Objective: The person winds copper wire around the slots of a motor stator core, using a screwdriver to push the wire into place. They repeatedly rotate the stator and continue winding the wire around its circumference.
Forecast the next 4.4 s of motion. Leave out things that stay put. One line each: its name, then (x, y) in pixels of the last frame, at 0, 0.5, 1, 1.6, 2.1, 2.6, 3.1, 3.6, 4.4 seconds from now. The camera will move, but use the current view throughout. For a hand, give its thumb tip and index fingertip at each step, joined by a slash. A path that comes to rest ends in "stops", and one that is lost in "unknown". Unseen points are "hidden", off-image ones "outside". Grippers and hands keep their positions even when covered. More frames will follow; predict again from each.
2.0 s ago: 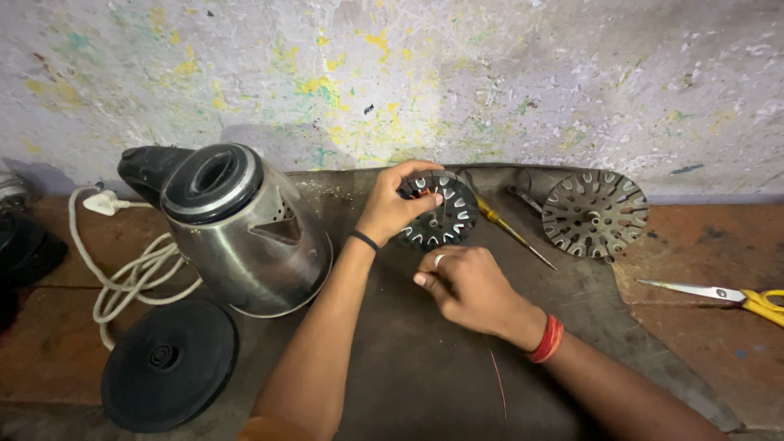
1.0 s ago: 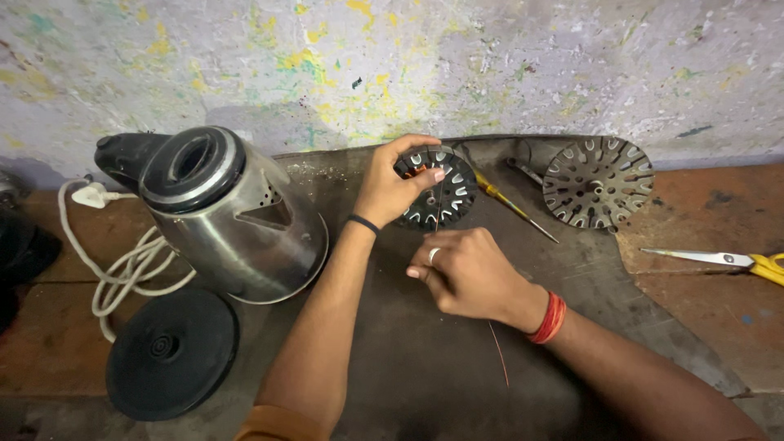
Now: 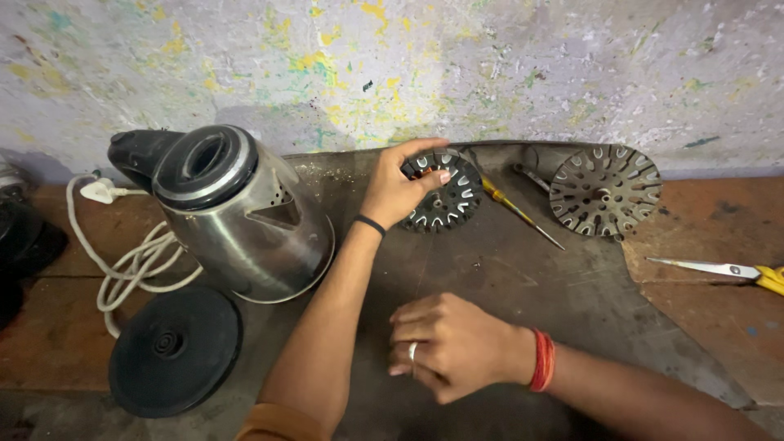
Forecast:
dark slotted motor stator core: (440, 192) (445, 189) (447, 193) (443, 194) (449, 191) (447, 192) (456, 196) stops
thin copper wire: (429, 263) (436, 271) (445, 337) (420, 259) (434, 230) (476, 310) (480, 283) (479, 283) (476, 277)
left hand: (447, 179)/(446, 146) (451, 181)/(450, 150) (454, 183)/(454, 153) (450, 181)/(449, 154) (460, 190)/(457, 153) (444, 195)/(460, 158) (462, 195)/(468, 157) (465, 199)/(478, 155) (459, 187)/(461, 166)
right hand: (398, 375)/(409, 363) (436, 227)/(450, 225) (441, 234)/(439, 230) (406, 331)/(415, 327) (420, 245)/(422, 250) (470, 206)/(463, 199) (487, 173)/(486, 165) (490, 167)/(488, 161) (486, 167)/(487, 174)

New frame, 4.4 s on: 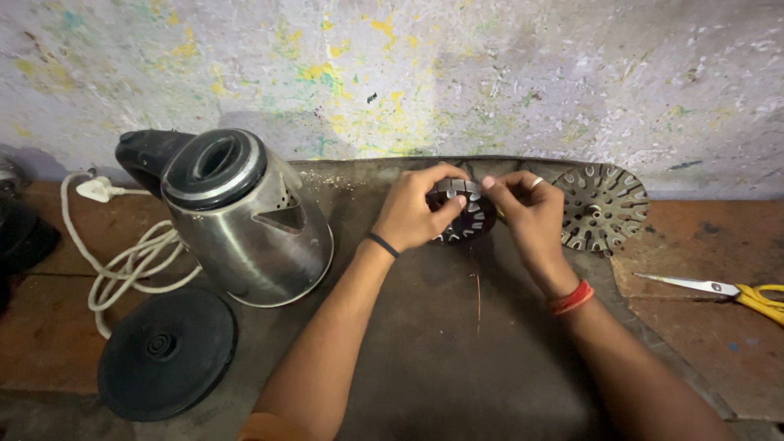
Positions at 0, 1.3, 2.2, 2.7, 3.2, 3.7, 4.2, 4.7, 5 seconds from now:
dark slotted motor stator core: (461, 209) (436, 198) stops
thin copper wire: (478, 288) (472, 319) (496, 311) (493, 314) (493, 322) (492, 330) (476, 306) (482, 316) (494, 331)
left hand: (465, 199)/(467, 179) (431, 170)/(429, 157) (425, 172)/(431, 155) (434, 172)/(430, 162) (430, 168)/(428, 161) (433, 175)/(422, 167) (432, 176)/(421, 167) (436, 178)/(431, 157) (434, 179)/(429, 162)
right hand: (490, 181)/(490, 188) (454, 220)/(449, 231) (461, 216)/(465, 227) (452, 226)/(456, 234) (443, 241)/(445, 243) (439, 243)/(442, 241) (448, 235)/(454, 239) (450, 239)/(456, 244) (447, 241)/(457, 247)

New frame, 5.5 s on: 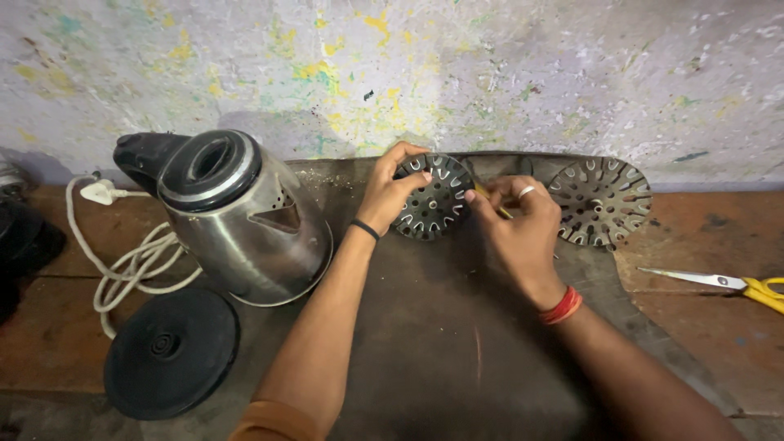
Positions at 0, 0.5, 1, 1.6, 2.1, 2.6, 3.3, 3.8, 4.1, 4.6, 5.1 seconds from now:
dark slotted motor stator core: (432, 197) (439, 198) (445, 201) (449, 205) (448, 206) (455, 208) (457, 211) (454, 207) (451, 205) (446, 201) (435, 199)
thin copper wire: (478, 341) (483, 326) (493, 364) (459, 359) (469, 303) (476, 258) (473, 270) (474, 278) (464, 297) (465, 305) (471, 310)
left hand: (430, 176)/(427, 157) (447, 186)/(440, 164) (452, 191)/(447, 166) (457, 196)/(456, 175) (465, 207)/(461, 179) (460, 208)/(465, 181) (442, 201)/(479, 178) (441, 196)/(464, 179) (437, 191)/(455, 179) (450, 195)/(444, 179) (432, 174)/(428, 177)
right hand: (471, 193)/(491, 202) (452, 219)/(454, 221) (451, 253)/(443, 252) (423, 302)/(418, 299) (466, 207)/(466, 198) (487, 181)/(486, 180) (490, 179)/(493, 177) (500, 181)/(495, 172) (451, 216)/(459, 212) (450, 229)/(450, 213) (459, 234)/(459, 233)

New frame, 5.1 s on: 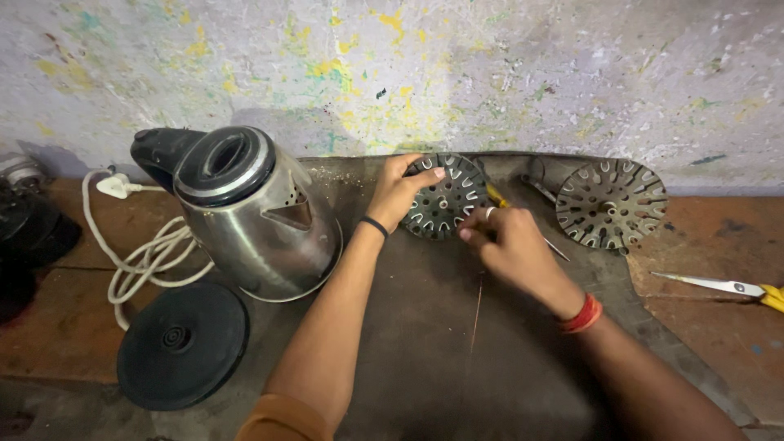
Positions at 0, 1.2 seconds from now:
thin copper wire: (478, 309) (471, 323)
left hand: (441, 172)/(437, 175) (461, 190)/(466, 158)
right hand: (468, 233)/(467, 232) (437, 265)/(442, 264)

